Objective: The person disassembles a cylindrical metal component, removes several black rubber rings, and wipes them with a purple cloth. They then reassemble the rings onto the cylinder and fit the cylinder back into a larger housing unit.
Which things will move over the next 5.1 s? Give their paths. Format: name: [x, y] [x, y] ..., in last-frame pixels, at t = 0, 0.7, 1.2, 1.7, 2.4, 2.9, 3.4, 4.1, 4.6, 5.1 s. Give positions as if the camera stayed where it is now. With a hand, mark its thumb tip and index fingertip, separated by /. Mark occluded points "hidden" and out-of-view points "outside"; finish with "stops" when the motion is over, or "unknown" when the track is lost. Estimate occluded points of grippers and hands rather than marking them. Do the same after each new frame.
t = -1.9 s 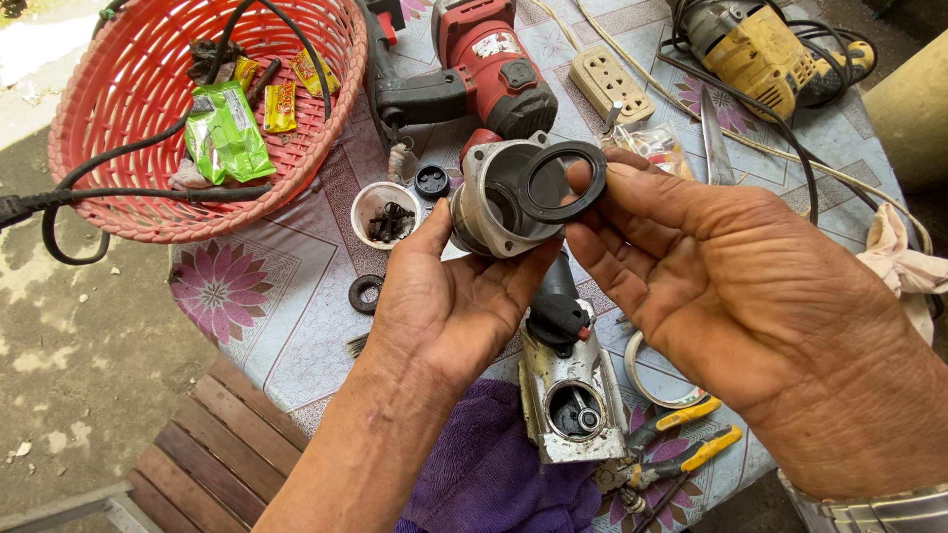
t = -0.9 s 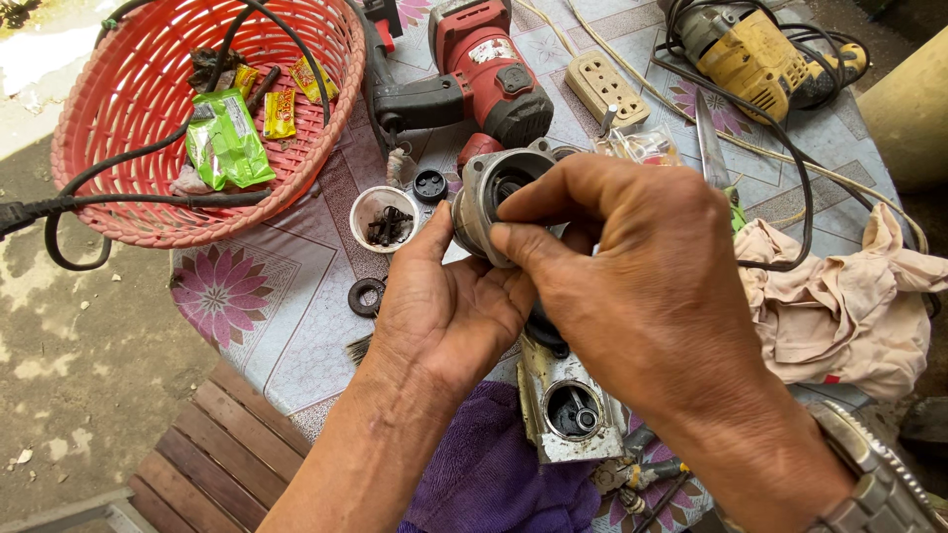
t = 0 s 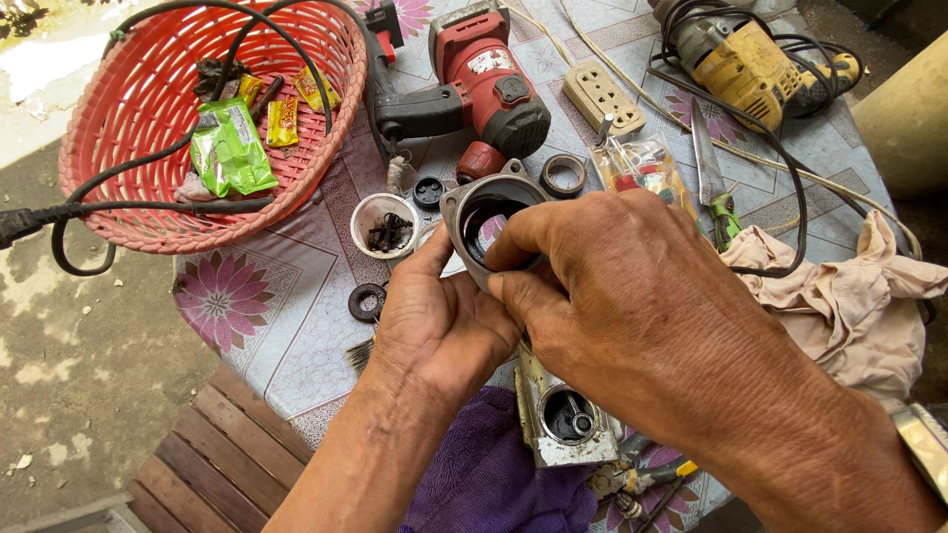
gray cylindrical metal housing: [495, 224] [512, 233] [497, 223] [517, 242] [523, 234] [519, 234] [502, 223] [520, 221] [522, 225] [509, 227]
large black rubber seal ring: [493, 228] [512, 233] hidden hidden hidden hidden [498, 235] [509, 220] [530, 199] [554, 175]
left hand: [454, 207]/[511, 215] [456, 210]/[528, 230] [440, 198]/[515, 215] [453, 214]/[522, 244] [468, 208]/[525, 212] [467, 211]/[531, 224] [466, 224]/[524, 225] [463, 216]/[537, 230] [464, 211]/[531, 220] [462, 235]/[518, 234]
right hand: [497, 283]/[496, 263] [482, 317]/[522, 298] [437, 298]/[463, 304] [480, 331]/[493, 315] [525, 315]/[548, 298] [499, 315]/[523, 286] [512, 321]/[524, 284] [496, 309]/[546, 307] [491, 315]/[523, 261] [575, 181]/[586, 167]

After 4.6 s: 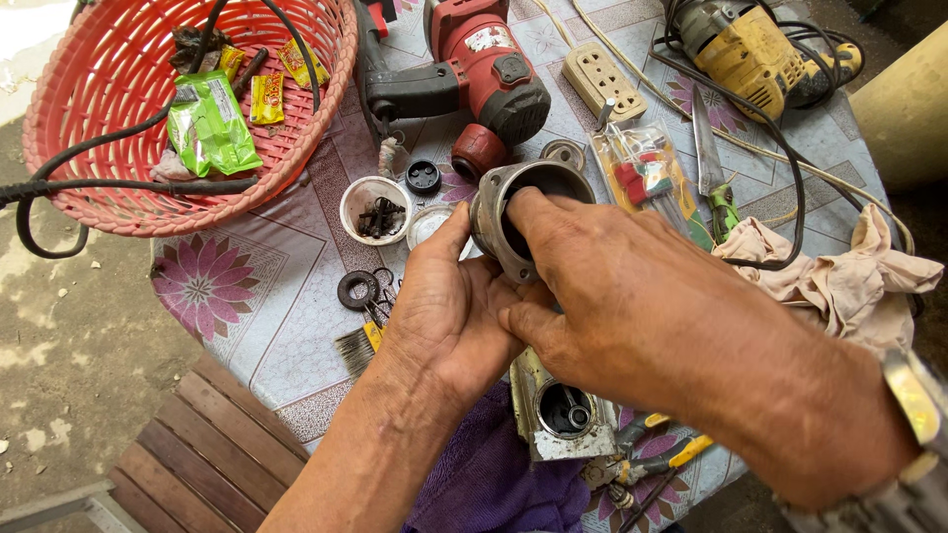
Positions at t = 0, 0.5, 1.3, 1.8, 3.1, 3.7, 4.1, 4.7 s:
gray cylindrical metal housing: [524, 213] [510, 215] [512, 192] [508, 183] [473, 203] [468, 215] [492, 228] [485, 226]
large black rubber seal ring: [538, 190] [566, 165] [633, 150] [630, 114] [590, 230] [574, 213] [595, 236] [581, 209]
left hand: [464, 198]/[534, 208] [461, 222]/[519, 221] [497, 217]/[557, 207] [480, 207]/[534, 193] [463, 233]/[509, 213] [437, 237]/[486, 220] [414, 211]/[481, 219] [421, 211]/[487, 221]
right hand: [493, 310]/[527, 254] [589, 172]/[600, 157] [665, 111]/[664, 118] [649, 82]/[638, 110] [563, 173]/[558, 168] [576, 180]/[551, 178] [582, 301]/[539, 253] [532, 303]/[497, 249]

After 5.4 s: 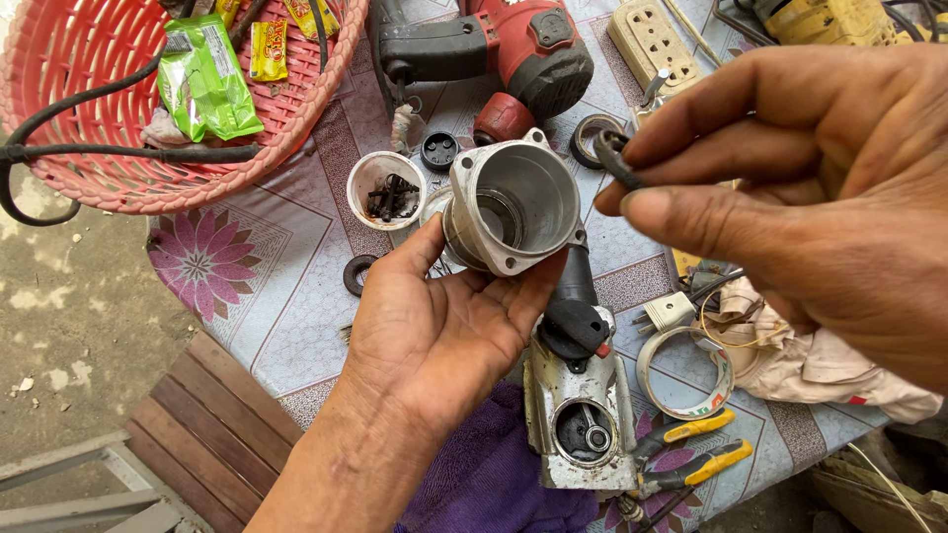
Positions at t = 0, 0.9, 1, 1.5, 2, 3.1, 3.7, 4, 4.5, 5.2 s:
gray cylindrical metal housing: [511, 207] [512, 213] [515, 212] [535, 216] [529, 210] [519, 211] [521, 210] [515, 211] [521, 210] [516, 203]
large black rubber seal ring: [619, 160] [522, 223] [526, 220] [529, 221] [524, 219] [510, 223] [515, 222] [512, 224] [517, 220] [513, 212]
left hand: [444, 213]/[519, 220] [457, 213]/[526, 222] [454, 215]/[528, 223] [474, 217]/[552, 237] [472, 212]/[555, 227] [465, 227]/[529, 227] [464, 224]/[521, 221] [463, 221]/[526, 221] [464, 223]/[530, 225] [455, 214]/[516, 213]
right hand: [653, 203]/[656, 151] [529, 282]/[525, 246] [540, 301]/[539, 257] [524, 317]/[544, 299] [508, 304]/[540, 280] [491, 302]/[532, 283] [469, 293]/[528, 290] [486, 295]/[533, 281] [493, 292]/[553, 287] [470, 280]/[508, 247]

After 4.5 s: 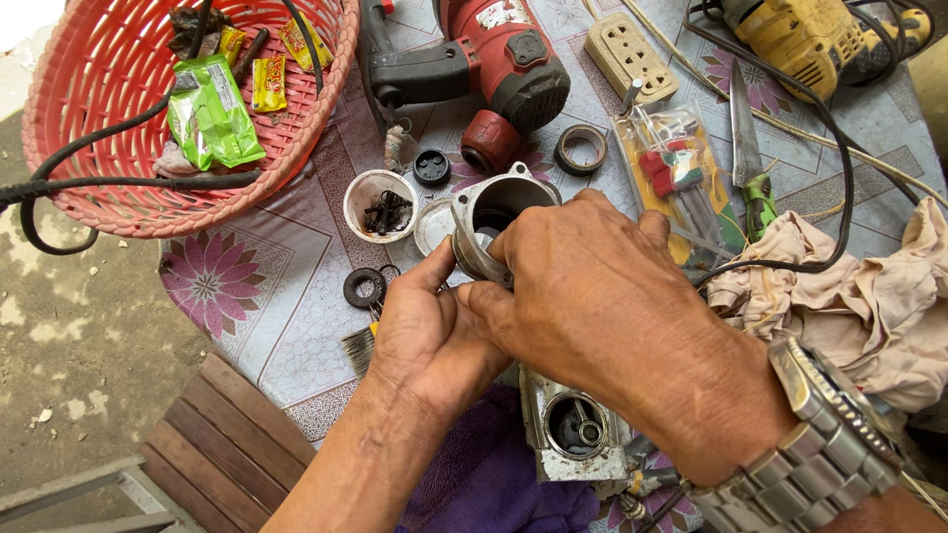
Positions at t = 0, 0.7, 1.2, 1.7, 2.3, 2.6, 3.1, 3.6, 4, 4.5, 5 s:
gray cylindrical metal housing: [502, 222] [497, 216] [443, 208] [462, 201] [465, 211] [467, 218] [473, 223] [484, 229] [489, 220] [485, 240] [490, 240]
large black rubber seal ring: [493, 230] [487, 222] [455, 224] [460, 220] [462, 215] [467, 228] [481, 228] [485, 236] [488, 231] [497, 260] [495, 250]
left hand: [450, 237]/[511, 235] [442, 230]/[498, 225] [431, 223]/[482, 215] [428, 216]/[482, 205] [423, 207]/[483, 210] [429, 207]/[494, 213] [433, 214]/[491, 217] [449, 217]/[510, 221] [447, 204]/[516, 211] [443, 205]/[505, 210] [455, 219]/[513, 221]
right hand: [474, 297]/[532, 290] [449, 285]/[486, 255] [562, 177]/[575, 149] [539, 175]/[548, 173] [440, 337]/[478, 250] [454, 318]/[471, 257] [496, 238]/[485, 216] [508, 228]/[489, 229] [484, 327]/[539, 274] [505, 295]/[487, 255] [519, 227]/[507, 210]

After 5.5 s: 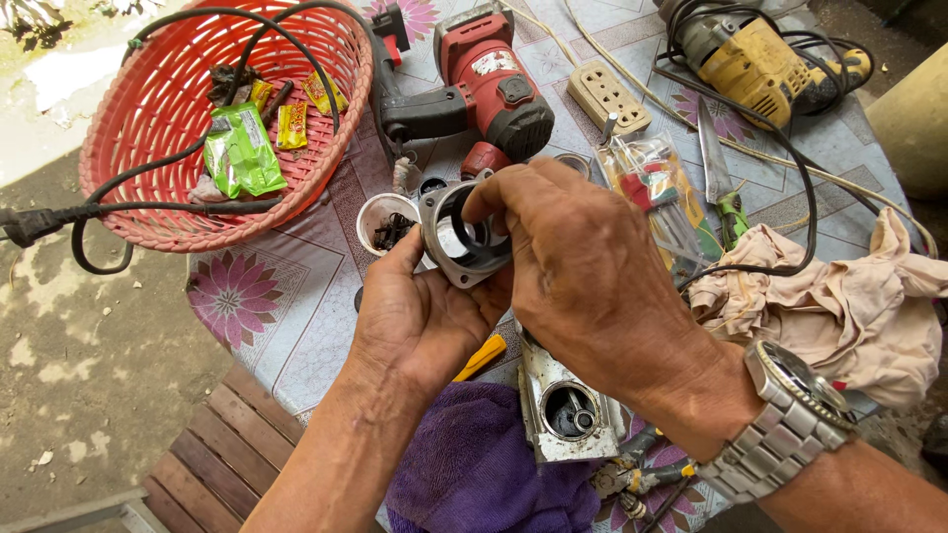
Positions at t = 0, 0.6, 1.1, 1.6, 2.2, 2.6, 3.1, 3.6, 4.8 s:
gray cylindrical metal housing: [465, 230] [440, 261] [451, 239] [505, 231] [451, 290] stops
large black rubber seal ring: [480, 219] [452, 256] [543, 223] [618, 225] [569, 229] [670, 203] [615, 271] [603, 304] hidden
purple cloth: [480, 463] [480, 463] [480, 463] [480, 463] [480, 463] [522, 478] [498, 496] [472, 505] [489, 478]
left hand: [427, 217]/[481, 213] [423, 235]/[469, 216] [443, 200]/[475, 212] [455, 201]/[485, 242] [465, 291]/[460, 281] [501, 436]/[486, 409] [502, 397]/[481, 395] [457, 287]/[476, 270] [476, 319]/[492, 255]
right hand: [508, 212]/[485, 207] [478, 241]/[453, 229] [569, 238]/[566, 207] [629, 239]/[627, 238] [604, 237]/[595, 228] [656, 214]/[642, 214] [593, 275]/[576, 277] [585, 303]/[560, 285] [570, 296]/[522, 304]

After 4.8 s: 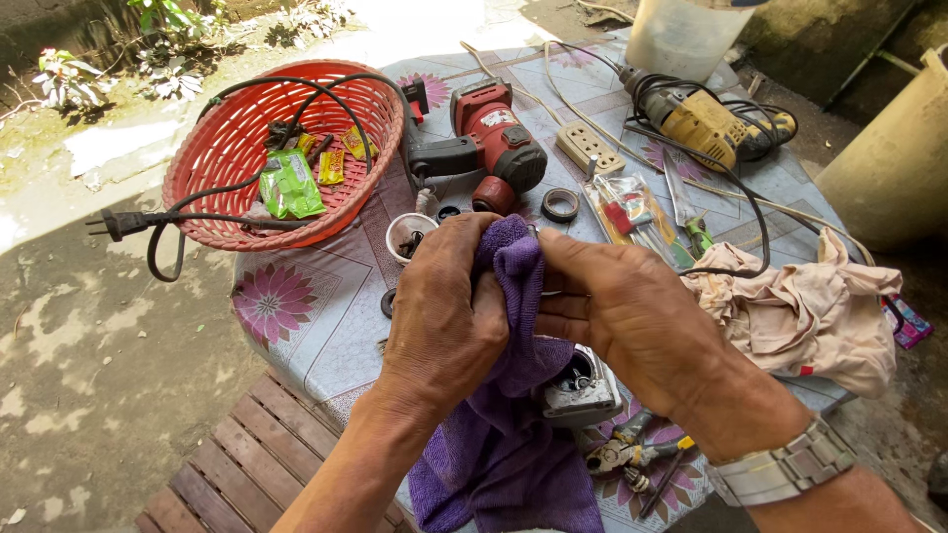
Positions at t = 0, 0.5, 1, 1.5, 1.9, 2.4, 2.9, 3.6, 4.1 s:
large black rubber seal ring: hidden [556, 269] [525, 235] [534, 255] [536, 248] [564, 228] [556, 194] [588, 169] [592, 231]
purple cloth: [501, 392] [496, 389] [498, 390] [492, 375] [501, 381] [491, 384] [501, 380] [507, 365] [516, 380]
left hand: [487, 273]/[500, 222] [472, 273]/[475, 238] [489, 282]/[490, 259] [462, 238]/[469, 228] [499, 259]/[508, 249] [492, 272]/[466, 240] [477, 271]/[489, 228] [490, 264]/[515, 322] [509, 277]/[503, 333]
right hand: [557, 253]/[521, 266] [511, 265]/[504, 279] [526, 255]/[532, 234] [559, 247]/[531, 273] [547, 251]/[519, 267] [597, 210]/[568, 238] [567, 190]/[546, 213] [598, 163]/[568, 195] [600, 216]/[573, 250]

